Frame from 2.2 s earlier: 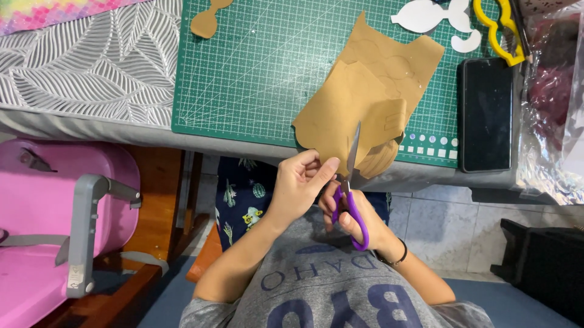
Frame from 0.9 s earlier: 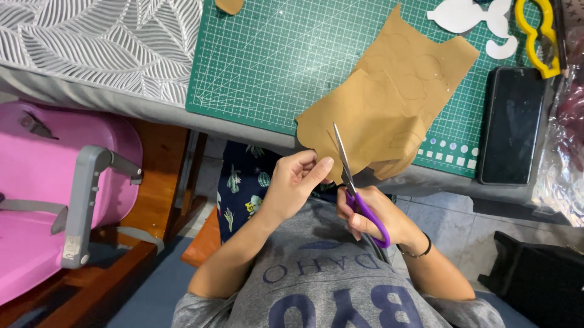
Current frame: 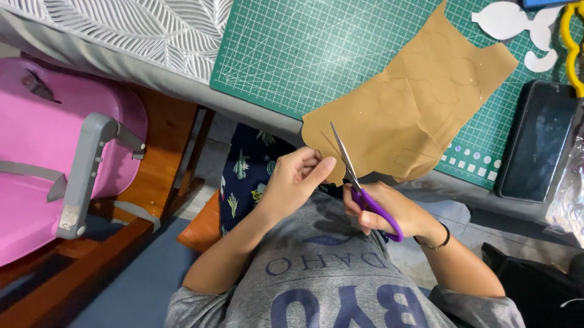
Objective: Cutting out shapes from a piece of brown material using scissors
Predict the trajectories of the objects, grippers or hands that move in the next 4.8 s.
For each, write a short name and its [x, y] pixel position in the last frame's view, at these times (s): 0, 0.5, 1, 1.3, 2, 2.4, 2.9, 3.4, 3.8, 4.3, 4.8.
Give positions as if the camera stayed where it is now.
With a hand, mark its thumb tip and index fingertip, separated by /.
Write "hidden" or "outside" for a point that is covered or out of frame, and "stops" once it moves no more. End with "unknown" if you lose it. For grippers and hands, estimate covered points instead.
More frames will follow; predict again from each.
purple-handled scissors: [357, 188] [352, 184] [347, 181] [350, 181] [354, 180] [352, 184] [352, 187] [356, 190] [360, 191] stops
large brown sheet with traced shapes: [411, 105] [416, 107] [416, 107] [421, 106] [427, 101] [426, 102] [426, 103] [426, 106] [428, 108] stops
left hand: [334, 162]/[325, 175] [336, 159]/[323, 112] [336, 158]/[336, 128] [334, 153]/[341, 106] [335, 162]/[345, 109] [331, 164]/[348, 111] [330, 169]/[352, 117] [330, 175]/[359, 126] [341, 183]/[374, 133] [343, 185]/[378, 137] [350, 185]/[377, 135]
right hand: [361, 219]/[363, 218] [337, 229]/[339, 209] [344, 223]/[340, 208] [350, 225]/[343, 209] [364, 229]/[341, 209] [359, 232]/[351, 214] [362, 236]/[357, 220] [370, 242]/[372, 223] [375, 247]/[368, 220] [376, 244]/[375, 220] [373, 240]/[379, 219]

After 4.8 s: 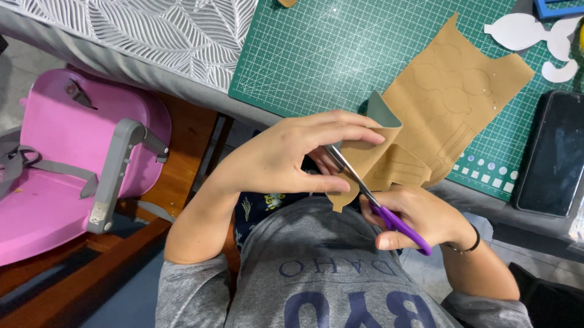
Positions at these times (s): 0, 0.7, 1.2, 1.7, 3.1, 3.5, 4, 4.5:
purple-handled scissors: [370, 198] [358, 197] [347, 201] [346, 201] [354, 198] [362, 198] [366, 200] [360, 198]
large brown sheet with traced shapes: [431, 118] [421, 116] [417, 118] [414, 117] [430, 114] [436, 115] stops
left hand: [353, 190]/[379, 143] [343, 179]/[331, 97] [333, 169]/[332, 171] [331, 168]/[338, 162] [339, 156]/[337, 160] [352, 163]/[345, 172] [356, 164]/[347, 174] [355, 166]/[348, 175]
right hand: [377, 246]/[386, 227] [351, 234]/[355, 229] [335, 238]/[336, 229] [331, 242]/[329, 222] [340, 238]/[340, 225] [351, 239]/[337, 224] [352, 244]/[347, 224] [346, 232]/[337, 221]

